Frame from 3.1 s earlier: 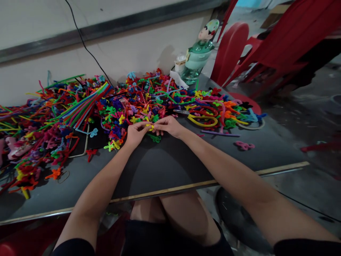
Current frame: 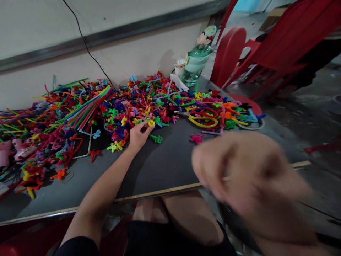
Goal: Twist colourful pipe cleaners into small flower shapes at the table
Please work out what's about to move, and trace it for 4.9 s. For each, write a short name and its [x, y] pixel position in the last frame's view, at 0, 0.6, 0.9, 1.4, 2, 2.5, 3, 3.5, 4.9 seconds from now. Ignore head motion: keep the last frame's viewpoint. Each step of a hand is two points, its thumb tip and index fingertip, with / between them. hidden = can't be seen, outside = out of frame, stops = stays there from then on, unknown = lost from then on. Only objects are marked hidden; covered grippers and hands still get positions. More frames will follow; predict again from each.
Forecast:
left hand: [153, 126]/[151, 122] [150, 126]/[150, 121] [150, 125]/[150, 125] [152, 125]/[148, 121] [149, 124]/[149, 126] [148, 124]/[148, 126] [147, 122]/[145, 129] [149, 124]/[146, 121] [152, 127]/[151, 128]
right hand: [208, 181]/[196, 191] [151, 125]/[150, 125] [151, 124]/[152, 125] [151, 124]/[148, 122] [150, 125]/[150, 124] [152, 126]/[150, 124] [155, 126]/[152, 125] [153, 122]/[154, 122] [152, 125]/[152, 123]

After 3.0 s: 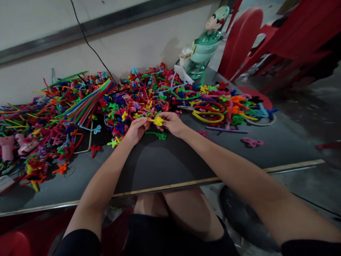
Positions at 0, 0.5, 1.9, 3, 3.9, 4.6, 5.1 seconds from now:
yellow pipe cleaner flower: [158, 122] [156, 117] [154, 118] [151, 116] [155, 116] [154, 117] [156, 119]
left hand: [149, 117]/[146, 125] [151, 119]/[147, 115] [154, 122]/[153, 123] [148, 117]/[149, 114] [152, 119]/[152, 117] [153, 120]/[153, 121] [155, 121]/[155, 123]

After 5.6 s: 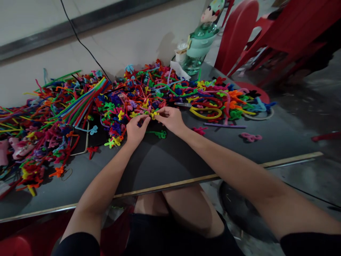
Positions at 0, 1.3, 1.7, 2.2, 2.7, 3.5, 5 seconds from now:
yellow pipe cleaner flower: [154, 114] [153, 116] [152, 117] [152, 116] [152, 117] [153, 115] [158, 108]
right hand: [152, 116]/[154, 115] [151, 118]/[152, 117] [149, 118]/[150, 118] [151, 118]/[149, 115] [152, 118]/[151, 118] [149, 117]/[151, 114] [162, 109]/[156, 101]

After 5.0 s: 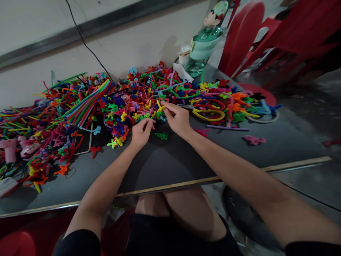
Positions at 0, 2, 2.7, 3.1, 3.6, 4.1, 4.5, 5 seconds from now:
yellow pipe cleaner flower: [160, 110] [172, 120] [172, 120] [172, 120] [172, 120] [172, 120] hidden hidden
red pipe cleaner: hidden hidden hidden [161, 118] [178, 112] [169, 128] [168, 120] [167, 125]
right hand: [164, 110]/[159, 102] [166, 115]/[158, 110] [166, 111]/[164, 98] [163, 115]/[154, 110] [172, 100]/[174, 93] [166, 120]/[166, 115] [167, 111]/[169, 106] [170, 106]/[168, 100]

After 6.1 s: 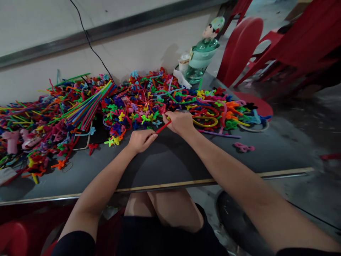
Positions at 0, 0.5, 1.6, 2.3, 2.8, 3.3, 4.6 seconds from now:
red pipe cleaner: [163, 127] [160, 125] [155, 132] [156, 129] [162, 110] [151, 117] [152, 121]
green pipe cleaner flower: hidden hidden [148, 130] [131, 128] hidden hidden hidden
left hand: [156, 134]/[156, 138] [153, 127]/[156, 133] [145, 134]/[146, 128] [129, 119]/[130, 116] [154, 109]/[153, 117] [147, 121]/[150, 122] [151, 123]/[150, 122]
right hand: [164, 115]/[165, 116] [162, 119]/[166, 116] [159, 119]/[155, 120] [160, 117]/[156, 121] [163, 112]/[163, 110] [158, 117]/[153, 117] [159, 118]/[156, 118]

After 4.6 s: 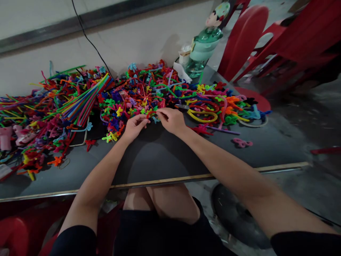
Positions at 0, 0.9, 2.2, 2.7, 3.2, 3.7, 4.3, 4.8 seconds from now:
red pipe cleaner: [151, 117] [151, 119] [154, 127] [152, 121] [154, 127] [154, 126] [155, 125] [157, 127]
left hand: [149, 119]/[149, 118] [148, 122]/[152, 120] [151, 127]/[152, 127] [148, 120]/[149, 124] [149, 126]/[147, 131] [152, 126]/[154, 123] [148, 122]/[147, 128] [151, 128]/[148, 132]
right hand: [158, 113]/[155, 113] [152, 123]/[151, 126] [154, 128]/[154, 131] [151, 125]/[151, 127] [152, 130]/[154, 131] [155, 127]/[155, 130] [153, 127]/[153, 128] [153, 130]/[154, 132]

